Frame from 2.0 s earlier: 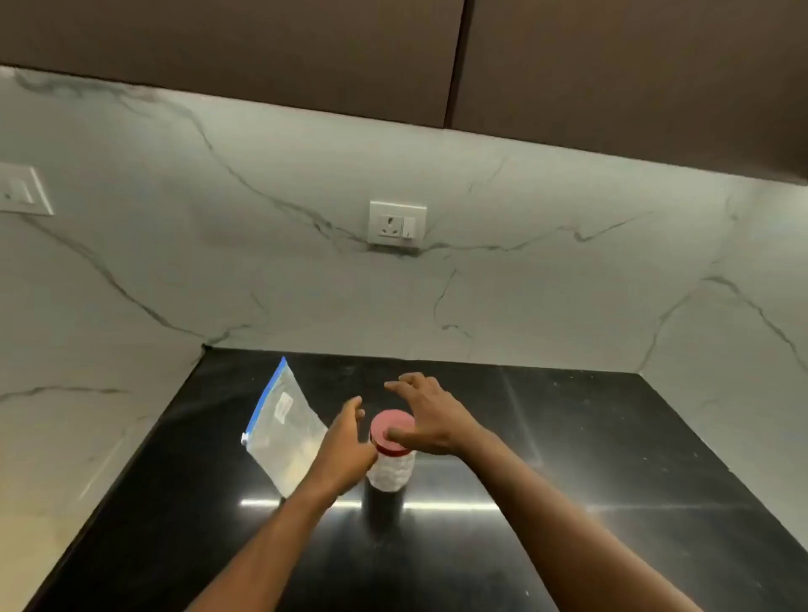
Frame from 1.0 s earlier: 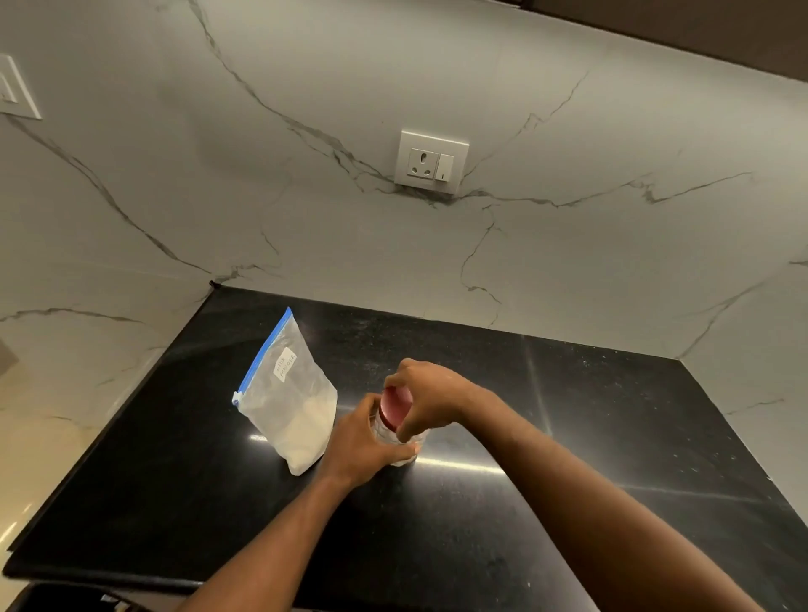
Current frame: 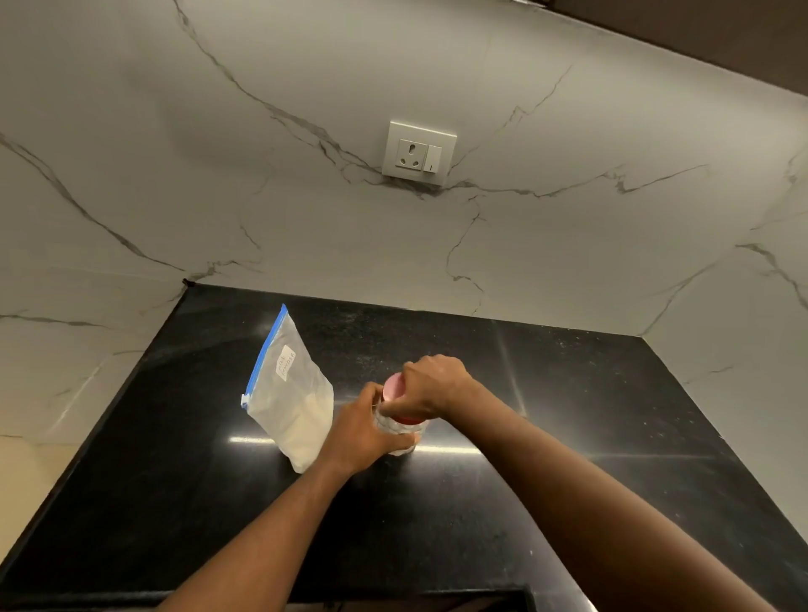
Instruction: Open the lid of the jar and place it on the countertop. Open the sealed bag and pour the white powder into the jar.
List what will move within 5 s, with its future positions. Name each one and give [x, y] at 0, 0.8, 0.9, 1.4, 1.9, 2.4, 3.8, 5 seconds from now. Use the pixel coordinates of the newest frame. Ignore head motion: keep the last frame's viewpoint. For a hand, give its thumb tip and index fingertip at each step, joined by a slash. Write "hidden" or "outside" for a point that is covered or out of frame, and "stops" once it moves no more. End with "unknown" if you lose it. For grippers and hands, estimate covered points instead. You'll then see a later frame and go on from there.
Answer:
red jar lid: [401, 395] [456, 371] [469, 392] [457, 437] stops
clear zip bag with blue seal: [290, 391] [290, 391] [290, 391] [290, 391] [291, 408] [289, 407] [293, 407] [298, 376]
left hand: [418, 431]/[385, 387] [420, 438]/[393, 394] [421, 439]/[394, 395] [379, 431]/[365, 411] [259, 413]/[248, 407] [235, 415]/[227, 405] [256, 366]/[263, 370] [322, 311]/[318, 325]
right hand: [379, 407]/[409, 386] [449, 397]/[444, 343] [449, 418]/[473, 381] [449, 424]/[457, 421] [258, 399]/[217, 381] [253, 385]/[229, 378] [271, 358]/[266, 370] [321, 356]/[320, 365]

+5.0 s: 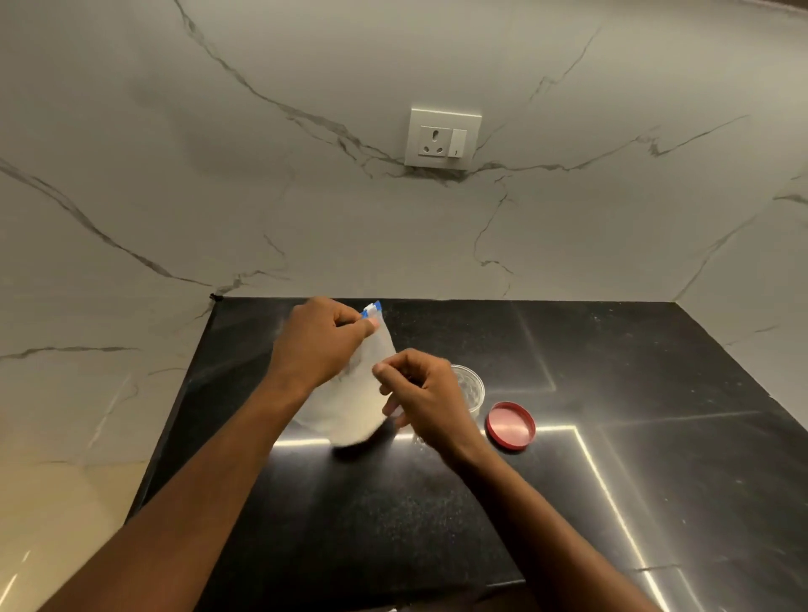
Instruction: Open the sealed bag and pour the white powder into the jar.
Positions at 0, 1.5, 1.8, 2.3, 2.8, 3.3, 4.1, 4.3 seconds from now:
clear zip bag with blue seal: [351, 385] [536, 343] [530, 343] [527, 344] [516, 345] [517, 344] [510, 345] [509, 346]
left hand: [373, 318]/[368, 332] [472, 324]/[479, 331] [462, 326]/[468, 327] [458, 324]/[465, 323] [450, 318]/[458, 318] [454, 342]/[455, 320] [451, 344]/[451, 329] [451, 344]/[451, 330]
right hand: [380, 365]/[379, 374] [632, 298]/[620, 313] [623, 290]/[616, 301] [618, 287]/[612, 293] [596, 295]/[597, 297] [588, 298]/[597, 294] [583, 291]/[591, 290] [582, 293]/[589, 290]

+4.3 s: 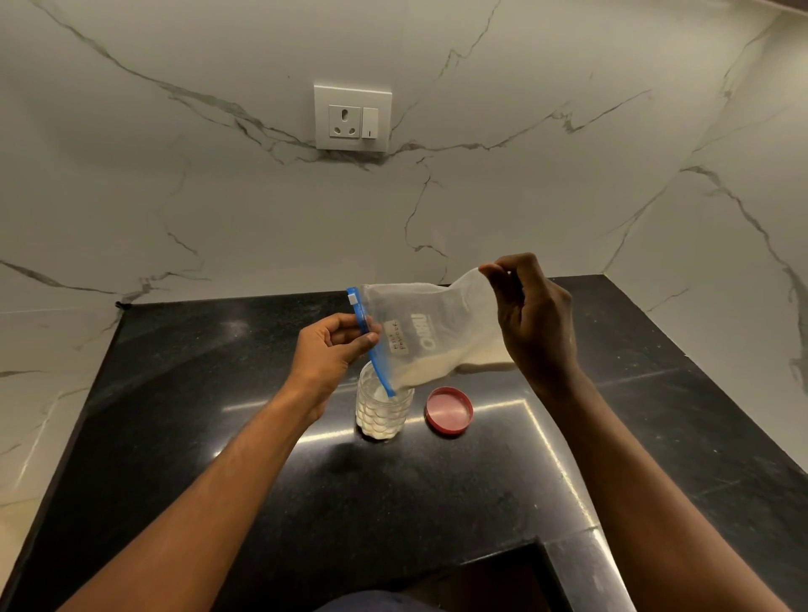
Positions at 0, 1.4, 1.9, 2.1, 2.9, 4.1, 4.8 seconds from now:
left hand: [373, 336]/[373, 321] [373, 342]/[368, 328] [371, 343]/[365, 329] [368, 345]/[364, 330] [369, 344]/[362, 330] [364, 351]/[360, 338] [357, 351]/[354, 329]
right hand: [491, 274]/[499, 270] [478, 274]/[490, 270] [467, 272]/[480, 265] [466, 273]/[479, 264] [462, 267]/[476, 257] [477, 324]/[498, 258] [477, 316]/[497, 297]

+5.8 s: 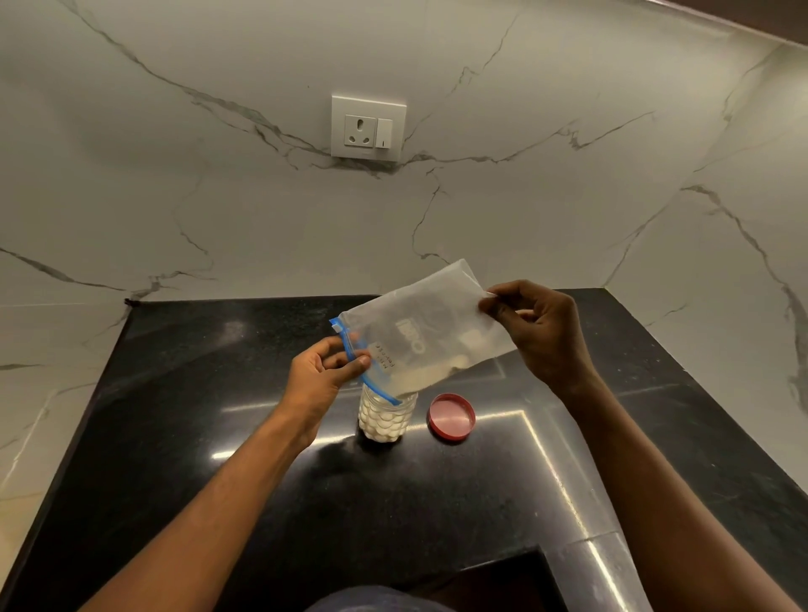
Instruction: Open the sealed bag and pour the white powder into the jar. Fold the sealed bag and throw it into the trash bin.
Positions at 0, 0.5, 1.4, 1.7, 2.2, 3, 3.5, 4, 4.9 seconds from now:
clear zip bag with blue seal: [425, 331] [419, 333] [414, 326] [404, 331] [406, 327] [410, 327] [442, 306] [431, 301] [450, 342]
left hand: [366, 360]/[362, 343] [363, 364]/[357, 346] [363, 362]/[357, 345] [364, 366]/[357, 344] [368, 367]/[359, 346] [370, 368]/[362, 349] [368, 322]/[363, 305] [429, 249]/[430, 237] [461, 267]/[459, 268]
right hand: [484, 302]/[481, 295] [487, 343]/[485, 340] [472, 323]/[468, 324] [456, 334]/[455, 333] [469, 324]/[464, 321] [469, 322]/[466, 319] [505, 318]/[506, 313] [510, 295]/[521, 271] [519, 266]/[510, 272]

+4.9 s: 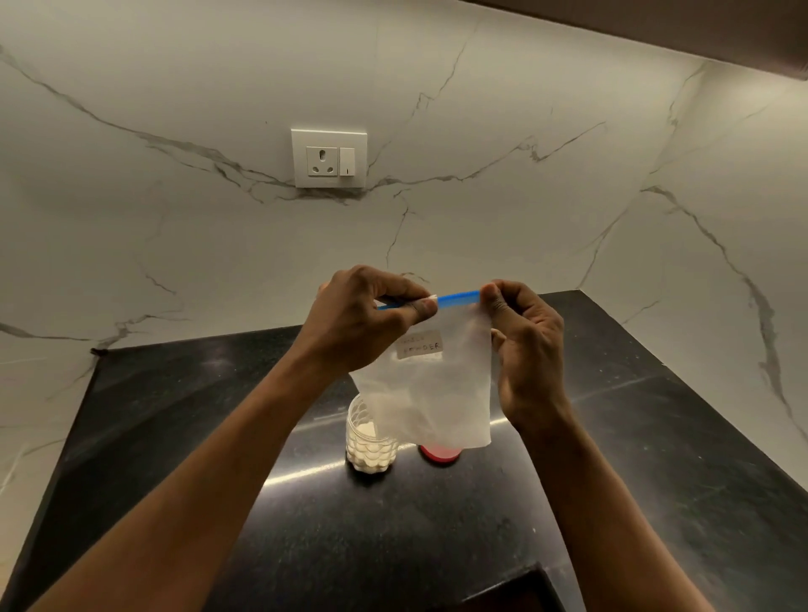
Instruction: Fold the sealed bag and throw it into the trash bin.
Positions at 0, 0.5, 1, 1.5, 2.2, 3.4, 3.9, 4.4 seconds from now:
clear zip bag with blue seal: [428, 372] [437, 375] [413, 374] [398, 379] [398, 375] [398, 402] [395, 401] [407, 425]
left hand: [431, 296]/[430, 296] [381, 308]/[381, 305] [393, 360]/[394, 346] [368, 380]/[379, 360] [382, 370]/[372, 362] [385, 381]/[413, 379] [387, 383]/[402, 373] [389, 438]/[420, 408]
right hand: [489, 290]/[481, 297] [511, 291]/[501, 297] [496, 287]/[475, 286] [441, 385]/[430, 365] [455, 385]/[436, 371] [396, 413]/[403, 367] [396, 441]/[398, 364] [431, 433]/[420, 420]

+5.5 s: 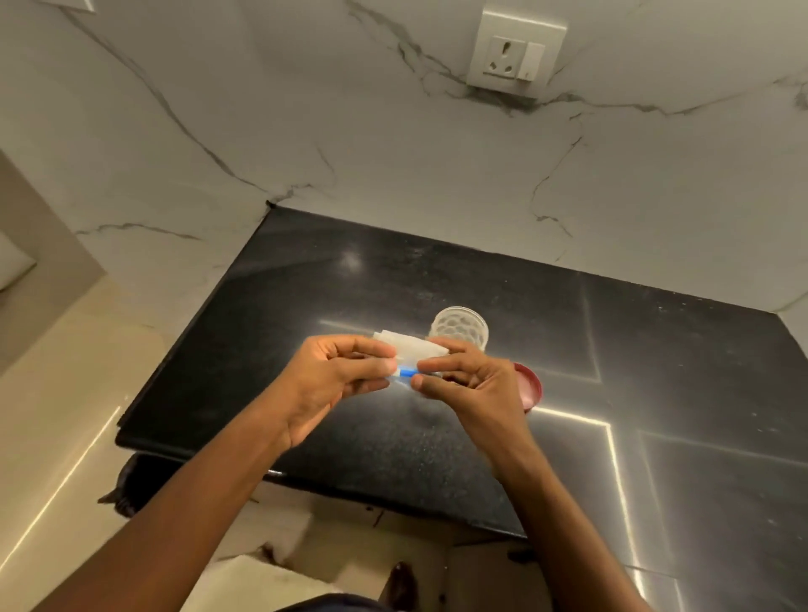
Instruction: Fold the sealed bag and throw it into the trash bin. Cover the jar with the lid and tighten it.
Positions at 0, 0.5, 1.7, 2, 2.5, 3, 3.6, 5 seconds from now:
red jar lid: [525, 386] [525, 386] [525, 386] [525, 386] [525, 386] [525, 386] [511, 386] [457, 328]
clear zip bag with blue seal: [408, 357] [192, 374] [150, 467] [110, 467] hidden hidden hidden hidden
left hand: [391, 367]/[392, 357] [173, 390]/[175, 376] [149, 467]/[138, 464] [106, 502]/[108, 498] [22, 446]/[29, 434] [265, 378]/[272, 365] [478, 378]/[450, 313] [479, 364]/[453, 311]
right hand: [417, 382]/[420, 365] [203, 388]/[206, 378] [148, 498]/[147, 484] [118, 490]/[118, 474] [37, 476]/[60, 436] [291, 421]/[314, 391] [499, 401]/[517, 361] [439, 339]/[450, 293]

